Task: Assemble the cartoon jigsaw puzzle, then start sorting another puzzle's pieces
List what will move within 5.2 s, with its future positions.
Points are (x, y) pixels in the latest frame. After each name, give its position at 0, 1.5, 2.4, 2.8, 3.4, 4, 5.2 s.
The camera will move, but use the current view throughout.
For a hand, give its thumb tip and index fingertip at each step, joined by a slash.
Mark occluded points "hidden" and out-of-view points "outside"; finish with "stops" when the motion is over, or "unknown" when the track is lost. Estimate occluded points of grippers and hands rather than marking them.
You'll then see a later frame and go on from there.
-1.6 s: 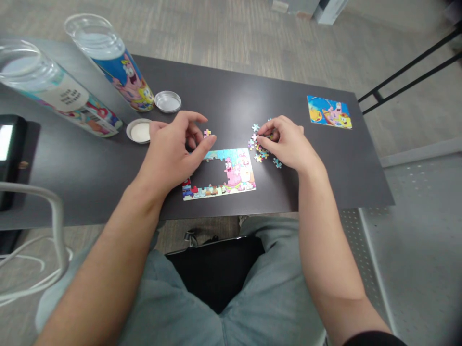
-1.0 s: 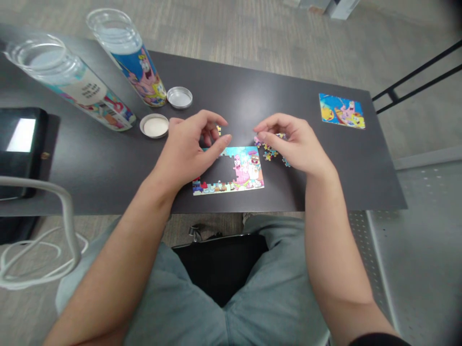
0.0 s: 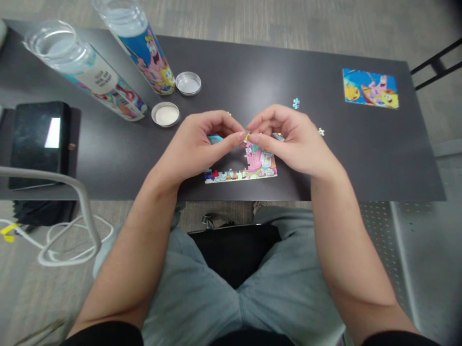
yellow jigsaw piece: (247, 137) (241, 166) stops
left hand: (264, 137)/(241, 140) (254, 154)/(241, 145) (246, 140)/(239, 139) (233, 127)/(228, 131) (234, 126)/(227, 130) (232, 127)/(229, 130) (231, 124)/(227, 126)
right hand: (240, 142)/(248, 133) (255, 142)/(261, 135) (291, 123)/(292, 114) (305, 119)/(301, 114) (298, 118)/(289, 115) (285, 128)/(277, 127) (275, 132)/(275, 124)

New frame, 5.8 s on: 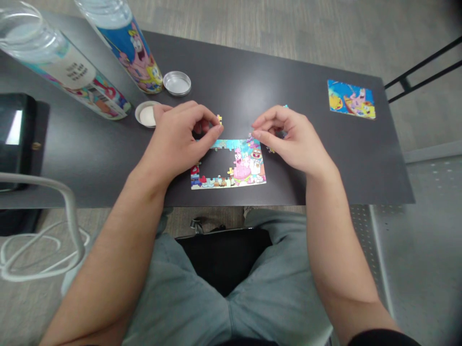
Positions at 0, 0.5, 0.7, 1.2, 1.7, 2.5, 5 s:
blue and purple jigsaw piece: (252, 134) (241, 137) (235, 144) (232, 144) (230, 148) (207, 123) (202, 130)
yellow and pink jigsaw piece: (219, 119) (219, 119) (219, 119) (219, 119) (219, 119) (219, 119) (230, 162)
left hand: (221, 128)/(218, 131) (221, 133)/(219, 134) (229, 145)/(225, 139) (231, 150)/(228, 144) (229, 154)/(225, 147) (203, 133)/(204, 127) (203, 123)/(204, 124)
right hand: (248, 135)/(252, 129) (236, 141)/(242, 133) (233, 143)/(238, 134) (225, 141)/(236, 130) (222, 140)/(231, 129) (264, 122)/(265, 116) (228, 164)/(230, 163)

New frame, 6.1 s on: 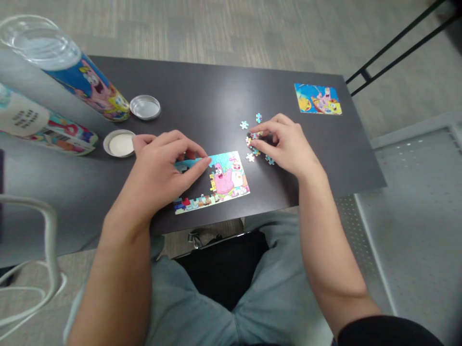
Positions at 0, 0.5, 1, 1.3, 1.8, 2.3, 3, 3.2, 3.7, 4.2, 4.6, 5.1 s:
yellow and red jigsaw piece: (250, 140) (246, 140) (249, 138) (242, 148) (204, 191) (208, 189) (213, 188) stops
yellow patterned jigsaw piece: (260, 135) (260, 135) (260, 135) (260, 135) (260, 135) (260, 135) (260, 135) (260, 135) (260, 135) (261, 136) (247, 135) (203, 167)
left hand: (206, 158)/(202, 163) (194, 147)/(191, 154) (188, 148)/(184, 155) (185, 149)/(185, 156) (189, 153)/(190, 155) (191, 153)/(191, 156) (219, 190)/(210, 179) (219, 189)/(208, 179) (211, 177)/(203, 171) (193, 155)/(193, 160) (196, 156)/(194, 160) (209, 165)/(208, 168)
right hand: (254, 142)/(250, 136) (247, 146)/(241, 139) (246, 147)/(249, 137) (233, 147)/(244, 143) (199, 197)/(208, 193) (204, 194)/(211, 187) (241, 144)/(247, 142) (270, 130)/(267, 127) (266, 136)/(264, 130) (265, 138)/(271, 136) (248, 135)/(255, 132) (199, 170)/(210, 150)

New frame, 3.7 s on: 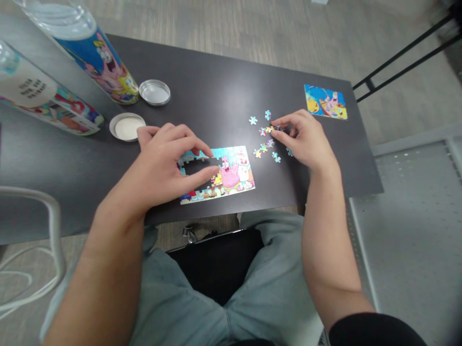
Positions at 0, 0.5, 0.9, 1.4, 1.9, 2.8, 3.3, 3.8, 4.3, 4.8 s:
yellow patterned jigsaw piece: (269, 129) (271, 132) (260, 127) (216, 155) (204, 138) (203, 136) (202, 138) (200, 138) (201, 137) (211, 148)
yellow and turquoise jigsaw piece: (258, 153) (258, 153) (258, 153) (258, 153) (258, 153) (254, 152) (213, 176) (206, 187) stops
left hand: (218, 168)/(209, 162) (202, 145)/(200, 150) (205, 146)/(201, 151) (217, 156)/(215, 159) (206, 137)/(199, 144) (204, 135)/(198, 142) (209, 136)/(199, 144) (209, 135)/(201, 143) (210, 135)/(199, 142) (223, 149)/(209, 153)
right hand: (273, 134)/(271, 128) (272, 136)/(278, 134) (259, 130)/(264, 128) (210, 159)/(219, 141) (258, 158)/(261, 150) (254, 156)/(261, 152) (217, 179)/(219, 168) (210, 188)/(206, 187) (212, 182)/(206, 177) (207, 146)/(217, 148)

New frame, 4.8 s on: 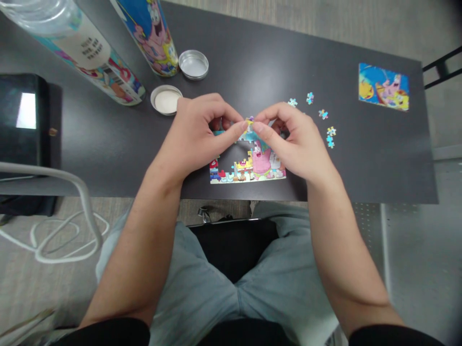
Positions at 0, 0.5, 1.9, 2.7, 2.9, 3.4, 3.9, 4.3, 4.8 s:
yellow patterned jigsaw piece: (250, 125) (240, 153) (236, 155) (236, 155) (236, 155) hidden hidden hidden hidden
yellow and white jigsaw piece: (331, 132) (331, 132) (331, 132) (334, 128) (335, 116) (243, 153) (238, 155) stops
left hand: (262, 127)/(243, 132) (254, 113)/(226, 121) (232, 137)/(230, 130) (207, 98)/(226, 97) (212, 103)/(227, 96) (208, 110)/(228, 104) (211, 111)/(227, 106) (206, 112)/(228, 105) (205, 107)/(224, 104)
right hand: (246, 123)/(251, 129) (240, 149)/(244, 150) (333, 121)/(333, 120) (325, 131)/(335, 126) (317, 125)/(322, 117) (242, 157)/(245, 155) (238, 157)/(240, 157) (242, 156)/(239, 151) (304, 109)/(305, 109)

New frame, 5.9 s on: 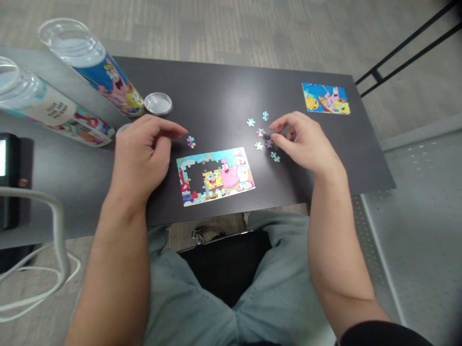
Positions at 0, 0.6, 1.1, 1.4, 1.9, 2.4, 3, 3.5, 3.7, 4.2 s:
purple jigsaw piece: (269, 143) (269, 143) (269, 143) (269, 143) (269, 143) (270, 141) (271, 141) (258, 140) (219, 158) (200, 170)
left hand: (172, 141)/(187, 136) (167, 135)/(184, 135) (173, 138)/(186, 137) (181, 139)/(188, 137) (188, 140)/(188, 139) (190, 140)/(188, 139) (180, 132)/(189, 137) (180, 133)/(190, 139) (182, 134)/(192, 140) (182, 143)/(190, 145)
right hand: (268, 140)/(266, 134) (267, 132)/(258, 127) (253, 127)/(243, 125) (276, 120)/(269, 115) (272, 145)/(274, 137) (271, 147)/(269, 141) (272, 146)/(272, 143) (257, 144)/(258, 141) (224, 158)/(221, 159) (207, 168)/(203, 163)

